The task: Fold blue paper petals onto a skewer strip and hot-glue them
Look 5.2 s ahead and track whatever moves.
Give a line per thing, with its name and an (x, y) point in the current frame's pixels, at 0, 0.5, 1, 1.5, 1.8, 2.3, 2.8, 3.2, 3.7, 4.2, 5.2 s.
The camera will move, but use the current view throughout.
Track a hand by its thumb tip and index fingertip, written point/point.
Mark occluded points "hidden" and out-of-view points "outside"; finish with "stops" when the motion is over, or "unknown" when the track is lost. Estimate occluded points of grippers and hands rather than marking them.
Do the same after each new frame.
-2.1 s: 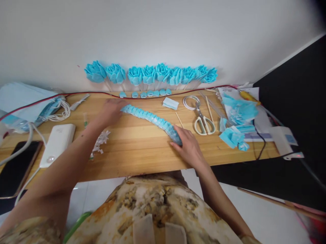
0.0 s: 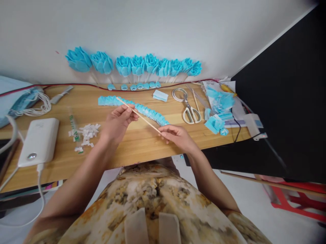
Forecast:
wooden skewer: (141, 117) (138, 136) (130, 140) (127, 143) (132, 141) (134, 138) stops
left hand: (134, 108)/(133, 110) (124, 135)/(128, 131) (126, 142)/(132, 140) (131, 143)/(134, 142) (137, 142)/(140, 141) (139, 139)/(143, 139) (138, 139)/(142, 138) (139, 138)/(142, 138) (140, 139)/(143, 139) (139, 138)/(143, 138) (141, 137)/(141, 138)
right hand: (161, 133)/(157, 131) (157, 139)/(154, 142) (175, 123)/(172, 122) (166, 129)/(164, 131) (171, 136)/(167, 135) (169, 139)/(164, 138) (170, 139)/(164, 138) (170, 139)/(164, 138) (170, 139)/(164, 138) (170, 141)/(166, 140) (165, 143)/(160, 141)

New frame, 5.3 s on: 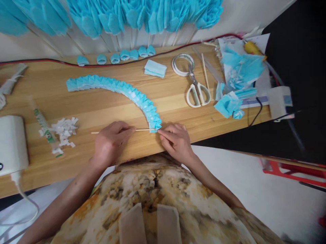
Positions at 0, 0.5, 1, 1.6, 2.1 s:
wooden skewer: (124, 131) (124, 131) (120, 139) (125, 134) (128, 136)
left hand: (132, 130)/(132, 131) (129, 134)/(130, 133) (122, 145)/(127, 140) (122, 144)/(127, 139) (115, 137)/(120, 131)
right hand: (161, 135)/(155, 133) (172, 134)/(167, 130) (164, 135)/(159, 131) (171, 127)/(169, 122) (169, 122)/(163, 119)

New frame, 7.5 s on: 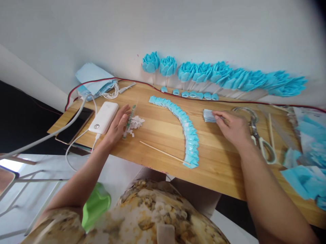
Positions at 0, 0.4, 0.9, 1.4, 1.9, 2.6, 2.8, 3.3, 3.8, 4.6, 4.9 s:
clear plastic wrapper with green print: (131, 116) (131, 117) (131, 118) (132, 118) (127, 118) (130, 120) (131, 118) (130, 110) (123, 114) (128, 119) (129, 118)
left hand: (127, 115)/(129, 106) (124, 117)/(123, 120) (126, 122)/(122, 126) (128, 126)/(125, 131) (121, 130)/(116, 134) (115, 131)/(118, 125) (120, 127)/(120, 121) (121, 122)/(122, 114) (114, 129)/(116, 122) (124, 129)/(124, 118) (134, 133)/(135, 121)
right hand: (215, 117)/(210, 114) (216, 116)/(211, 115) (216, 116)/(211, 115) (216, 117)/(211, 115) (215, 117)/(210, 116) (215, 117)/(210, 115) (215, 118)/(211, 116) (146, 147)/(145, 148) (129, 134)/(126, 136) (213, 117)/(205, 114) (213, 120)/(205, 116)

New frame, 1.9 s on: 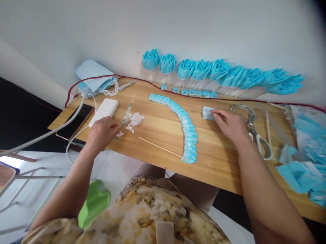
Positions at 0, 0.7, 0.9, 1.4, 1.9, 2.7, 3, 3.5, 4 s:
clear plastic wrapper with green print: (127, 115) (130, 116) (131, 115) (130, 107) (123, 110) (128, 115) (129, 115) (124, 121) (124, 121)
left hand: (121, 126)/(115, 131) (115, 127)/(118, 122) (120, 123)/(120, 117) (121, 118)/(122, 111) (114, 125)/(116, 119) (123, 125)/(124, 114) (134, 129)/(134, 117) (112, 140)/(116, 136) (118, 147)/(119, 145)
right hand: (214, 114)/(208, 113) (214, 115)/(209, 112) (214, 115)/(210, 113) (146, 142)/(145, 144) (129, 130)/(125, 132) (211, 114)/(204, 111) (212, 117)/(204, 113) (216, 116)/(210, 111) (216, 117)/(209, 112)

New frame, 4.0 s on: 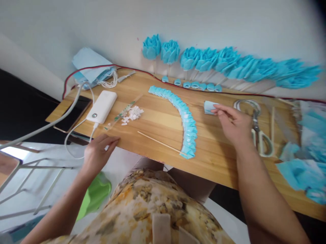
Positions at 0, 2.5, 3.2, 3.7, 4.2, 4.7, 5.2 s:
small stack of blue paper pieces: (212, 108) (214, 111) (190, 136) (194, 136) (224, 128) stops
left hand: (117, 140)/(118, 139) (137, 170)/(143, 170) (183, 131)/(178, 138) (182, 133)/(180, 137) (172, 130)/(174, 131) (165, 97)/(168, 96) (166, 85)/(174, 83)
right hand: (218, 112)/(212, 106) (220, 110)/(216, 108) (191, 134)/(190, 120) (203, 127)/(199, 130) (224, 120)/(220, 123) (222, 95)/(214, 89) (218, 95)/(205, 90)

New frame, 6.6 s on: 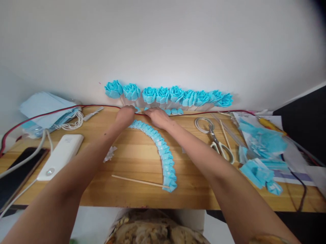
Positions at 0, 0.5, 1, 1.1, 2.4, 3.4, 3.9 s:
left hand: (133, 113)/(136, 112) (134, 113)/(139, 114) (137, 111)/(145, 110) (138, 111)/(145, 110) unknown
right hand: (149, 115)/(143, 114) (153, 115)/(146, 111) (184, 116)/(174, 112) (189, 117)/(179, 112) (178, 117)/(169, 113) (196, 121)/(183, 115) (199, 164)/(186, 153)

